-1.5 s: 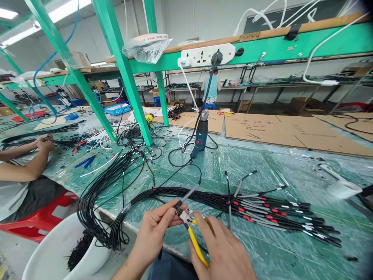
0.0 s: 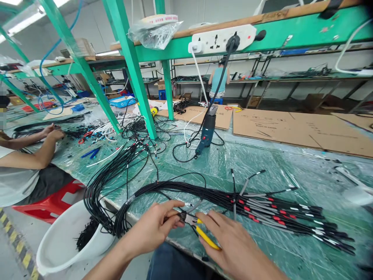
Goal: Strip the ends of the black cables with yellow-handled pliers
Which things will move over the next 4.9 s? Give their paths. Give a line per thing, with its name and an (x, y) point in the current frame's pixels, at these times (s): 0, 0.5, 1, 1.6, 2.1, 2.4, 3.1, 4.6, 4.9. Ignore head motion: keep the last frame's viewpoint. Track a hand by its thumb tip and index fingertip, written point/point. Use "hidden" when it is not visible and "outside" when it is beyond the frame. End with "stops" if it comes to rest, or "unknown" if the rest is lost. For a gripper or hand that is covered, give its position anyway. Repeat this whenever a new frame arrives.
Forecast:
yellow-handled pliers: (200, 228) (192, 226) (189, 219) (187, 221) (188, 227) (194, 228) (198, 233) (194, 228) (201, 239)
black cable with gray sleeve: (183, 212) (178, 205) (174, 205) (172, 204) (175, 206) (181, 211) (185, 211) (180, 203) (178, 204)
left hand: (181, 215)/(189, 208) (179, 201)/(182, 215) (174, 203)/(160, 218) (173, 203)/(162, 218) (176, 206)/(170, 224) (182, 211)/(173, 227) (185, 207)/(170, 228) (182, 204)/(177, 229) (179, 201)/(176, 223)
right hand: (208, 236)/(195, 215) (189, 234)/(192, 242) (194, 226)/(186, 207) (189, 229)/(184, 207) (184, 239)/(179, 237) (196, 236)/(189, 211) (192, 242)/(191, 249) (196, 237)/(190, 213) (194, 257)/(187, 247)

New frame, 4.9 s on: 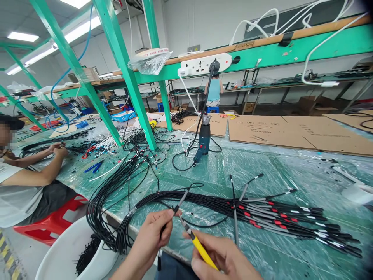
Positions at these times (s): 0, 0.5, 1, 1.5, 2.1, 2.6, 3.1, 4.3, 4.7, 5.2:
yellow-handled pliers: (196, 243) (197, 234) (192, 241) (194, 238) (191, 239) (192, 237) (192, 237) (188, 234) (186, 235) (189, 234)
black cable with gray sleeve: (175, 210) (177, 219) (174, 220) (173, 224) (173, 221) (174, 223) (173, 223) (169, 219) (170, 216) (173, 216)
left hand: (175, 208)/(173, 229) (177, 214)/(163, 238) (178, 223)/(163, 238) (176, 224)/(163, 243) (176, 222)/(167, 239) (173, 225)/(178, 236) (172, 225)/(178, 234) (168, 212)/(160, 244) (172, 213)/(162, 237) (173, 212)/(162, 236)
right hand: (190, 259)/(184, 252) (204, 242)/(191, 215) (189, 252)/(193, 271) (202, 248)/(187, 219) (194, 253)/(186, 225) (199, 249)/(186, 218) (198, 250)/(186, 223) (192, 246)/(183, 218) (182, 245)/(179, 255) (193, 244)/(186, 216)

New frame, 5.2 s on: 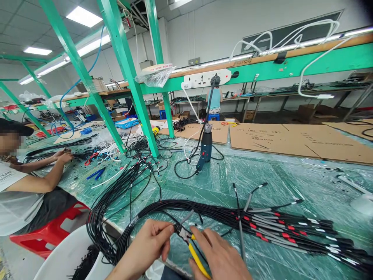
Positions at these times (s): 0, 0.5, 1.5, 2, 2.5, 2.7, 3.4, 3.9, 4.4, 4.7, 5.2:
yellow-handled pliers: (194, 247) (194, 246) (193, 245) (194, 245) (195, 243) (210, 242) (200, 231) (202, 233) (205, 225) (210, 233) (211, 245)
black cable with gray sleeve: (178, 227) (178, 225) (176, 223) (176, 221) (176, 223) (178, 228) (187, 245) (187, 248) (191, 248) (188, 238) (186, 235)
left hand: (178, 223)/(167, 248) (180, 224)/(170, 249) (175, 223)/(167, 245) (178, 222)/(172, 247) (180, 227)/(178, 243) (177, 229)/(183, 239) (182, 252)/(188, 254) (187, 238)/(189, 257) (190, 255)/(201, 265) (191, 243)/(200, 253) (192, 238)/(198, 261)
right hand: (198, 258)/(190, 227) (189, 262)/(191, 266) (199, 258)/(191, 227) (201, 257)/(191, 226) (195, 265)/(187, 230) (200, 243)/(197, 233) (185, 232)/(193, 236) (187, 238)/(196, 241) (189, 232)/(196, 233) (201, 233)/(202, 226) (216, 244)/(205, 228)

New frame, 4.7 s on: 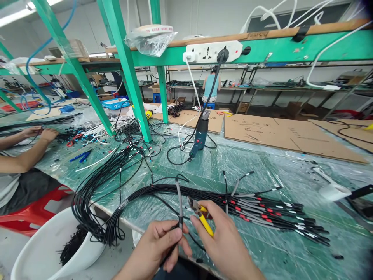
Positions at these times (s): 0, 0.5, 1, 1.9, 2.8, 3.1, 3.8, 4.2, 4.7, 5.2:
yellow-handled pliers: (203, 217) (203, 229) (202, 226) (198, 225) (192, 223) (193, 221) stops
black cable with gray sleeve: (181, 222) (179, 219) (181, 221) (177, 216) (173, 211) (172, 213) (169, 208) (170, 208) stops
left hand: (184, 227)/(192, 235) (186, 223)/(189, 243) (186, 227)/(184, 247) (179, 220)/(167, 245) (172, 208)/(164, 247) (172, 207)/(163, 248) (168, 204)/(158, 243) (167, 203)/(160, 241) (170, 203)/(160, 240) (171, 203)/(158, 244)
right hand: (194, 217)/(195, 210) (208, 227)/(198, 213) (209, 227)/(199, 209) (199, 230)/(199, 231) (196, 227)/(192, 225) (199, 222)/(192, 215) (196, 223)/(189, 214) (197, 220)/(191, 206) (195, 222)/(191, 221) (199, 221)/(191, 211)

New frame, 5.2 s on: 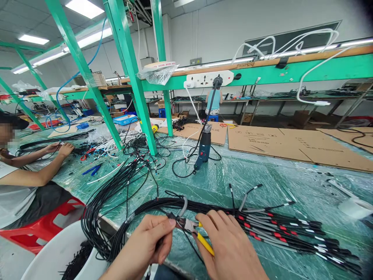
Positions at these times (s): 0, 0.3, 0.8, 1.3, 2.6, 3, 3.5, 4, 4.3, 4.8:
yellow-handled pliers: (199, 233) (198, 232) (199, 242) (198, 233) (199, 241) (196, 234) (198, 236) (196, 238) (195, 234) (196, 231)
left hand: (175, 215)/(164, 254) (178, 219)/(163, 254) (182, 224)/(167, 251) (177, 220)/(162, 251) (180, 225)/(164, 253) (180, 228)/(171, 250) (181, 224)/(166, 251) (180, 223)/(168, 256) (175, 218)/(171, 253) (175, 214)/(175, 252)
right hand: (203, 235)/(195, 224) (203, 233)/(194, 219) (190, 250)/(207, 260) (204, 236)/(196, 221) (189, 246)/(204, 260) (203, 236)/(196, 227) (189, 243)/(200, 250) (189, 248)/(203, 259) (198, 239)/(194, 234) (200, 232)/(195, 216)

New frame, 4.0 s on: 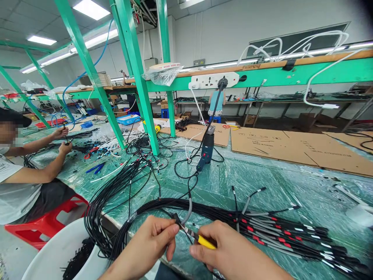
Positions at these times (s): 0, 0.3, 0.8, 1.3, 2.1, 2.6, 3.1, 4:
yellow-handled pliers: (200, 240) (198, 235) (199, 232) (197, 226) (193, 220) (196, 222) (201, 221) (201, 222)
black cable with gray sleeve: (178, 222) (178, 222) (179, 218) (176, 222) (179, 214) (173, 209) (176, 213) (178, 222)
left hand: (184, 224)/(171, 256) (179, 218)/(175, 253) (179, 214)/(179, 252) (182, 219)/(173, 258) (177, 224)/(182, 221) (174, 206)/(184, 223) (181, 208)/(189, 233) (181, 223)/(179, 246)
right hand: (193, 249)/(206, 261) (201, 240)/(197, 235) (203, 233)/(198, 217) (199, 226)/(195, 213) (192, 227)/(200, 228) (200, 224)/(196, 208) (204, 222)/(199, 205) (213, 223)/(201, 212)

